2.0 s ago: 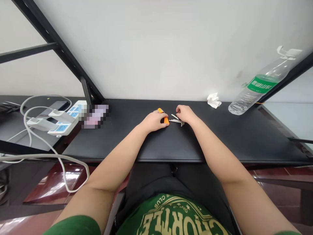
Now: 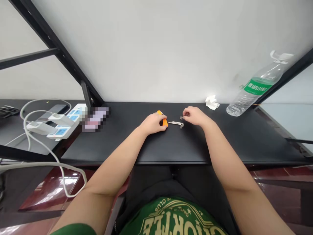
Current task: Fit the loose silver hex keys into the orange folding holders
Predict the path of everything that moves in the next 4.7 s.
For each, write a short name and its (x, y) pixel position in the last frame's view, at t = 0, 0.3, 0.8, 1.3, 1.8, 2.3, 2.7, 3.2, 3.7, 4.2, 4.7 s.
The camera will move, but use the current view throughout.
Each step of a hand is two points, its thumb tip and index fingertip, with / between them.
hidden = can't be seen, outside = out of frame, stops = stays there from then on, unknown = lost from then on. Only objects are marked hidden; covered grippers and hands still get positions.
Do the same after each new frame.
orange hex key holder: (165, 123) (163, 117) (162, 115) (163, 113) (166, 116) (161, 115) (163, 115) (164, 116) (165, 120) (165, 117) (165, 118)
large silver hex key: hidden (174, 122) (175, 121) (171, 117) (171, 121) (166, 119) (168, 120) (170, 120) (170, 125) hidden hidden
silver hex key: hidden hidden hidden hidden hidden (176, 117) (170, 117) (171, 117) (170, 122) stops
left hand: (166, 126)/(167, 119) (164, 122)/(167, 114) (165, 116)/(164, 110) (166, 117)/(165, 108) (170, 120)/(169, 111) (165, 120)/(163, 111) (166, 121)/(165, 111) (168, 122)/(167, 111) (166, 125)/(170, 115) (167, 122)/(169, 109) (166, 123)/(168, 111)
right hand: (184, 118)/(183, 118) (181, 125)/(180, 127) (181, 123)/(180, 124) (178, 120)/(176, 121) (170, 120)/(169, 118) (182, 124)/(182, 125) (176, 120)/(175, 121) (176, 118)/(175, 119) (168, 121)/(169, 118) (169, 121)/(172, 126) (168, 121)/(173, 127)

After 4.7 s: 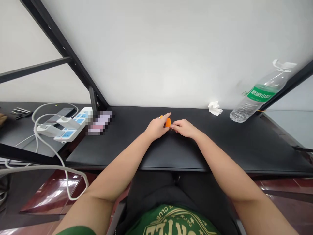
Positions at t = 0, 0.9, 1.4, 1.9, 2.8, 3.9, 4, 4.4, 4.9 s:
orange hex key holder: (168, 123) (168, 123) (165, 122) (166, 122) (171, 129) (166, 123) stops
silver hex key: hidden hidden (180, 126) (173, 125) (174, 129) hidden hidden hidden hidden
left hand: (168, 128)/(171, 116) (168, 127)/(170, 119) (165, 126)/(168, 118) (165, 126)/(169, 118) (171, 130)/(173, 125) (165, 126)/(169, 119) stops
right hand: (171, 126)/(176, 132) (175, 124)/(180, 129) (187, 129)/(186, 130) (179, 130)/(179, 128) (171, 127)/(175, 128) (191, 124)/(189, 125) (191, 124)/(189, 126) (190, 128)/(189, 129) (190, 121)/(188, 122)

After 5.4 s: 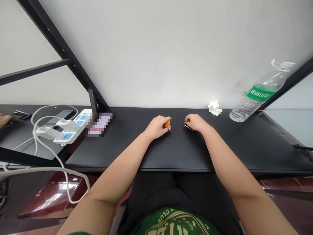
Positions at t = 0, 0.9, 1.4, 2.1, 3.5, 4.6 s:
small silver hex key: (185, 124) (186, 125) (173, 121) (173, 121) hidden hidden
small silver hex key: hidden hidden hidden hidden (187, 128) (173, 119)
right hand: (188, 123)/(186, 124) (187, 128)/(187, 127) (175, 118)/(176, 118) (175, 119)/(177, 120) (189, 127)/(188, 128) (176, 116)/(177, 118)

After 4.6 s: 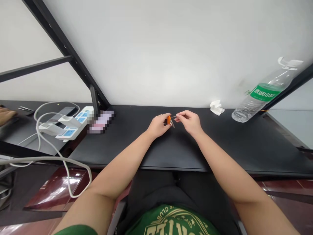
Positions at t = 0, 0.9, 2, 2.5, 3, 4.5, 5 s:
thin silver hex key: hidden hidden (191, 128) (185, 124) (175, 119) stops
right hand: (176, 115)/(177, 117) (173, 120)/(172, 121) (195, 130)/(193, 131) (187, 127)/(187, 125) (178, 115)/(177, 117) (178, 120)/(174, 122) (179, 119)/(176, 119)

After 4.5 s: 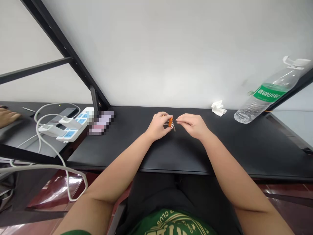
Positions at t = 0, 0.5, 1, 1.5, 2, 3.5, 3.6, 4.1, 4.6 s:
tiny silver hex key: hidden hidden hidden hidden (193, 132) (176, 119) (176, 119) (176, 120) hidden
left hand: (170, 127)/(173, 117) (171, 127)/(174, 118) (173, 129)/(176, 119) (174, 128)/(177, 120) (172, 127)/(176, 123) (173, 128)/(172, 124) (173, 128)/(172, 124) (174, 127)/(175, 114) (176, 128)/(178, 116)
right hand: (179, 122)/(175, 124) (180, 120)/(177, 121) (179, 123)/(175, 125) (175, 120)/(177, 125) (197, 135)/(198, 134) (177, 118)/(177, 118) (177, 118)/(176, 118) (176, 120)/(174, 120) (174, 120)/(176, 119)

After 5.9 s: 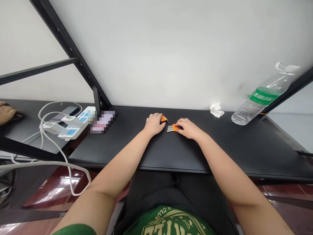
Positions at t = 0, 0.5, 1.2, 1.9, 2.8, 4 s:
orange hex key holder: (175, 128) (191, 117) stops
orange hex key holder: (163, 119) (165, 122) (169, 123) (170, 123) (171, 123) (171, 127)
left hand: (165, 123)/(164, 116) (167, 127)/(165, 120) (172, 128)/(169, 120) (174, 130)/(170, 121) (173, 125)/(175, 124) (175, 125)/(173, 123)
right hand: (177, 130)/(174, 129) (175, 125)/(174, 119) (171, 129)/(173, 126) (173, 124)/(176, 128) (172, 126)/(173, 120) (171, 125)/(172, 124)

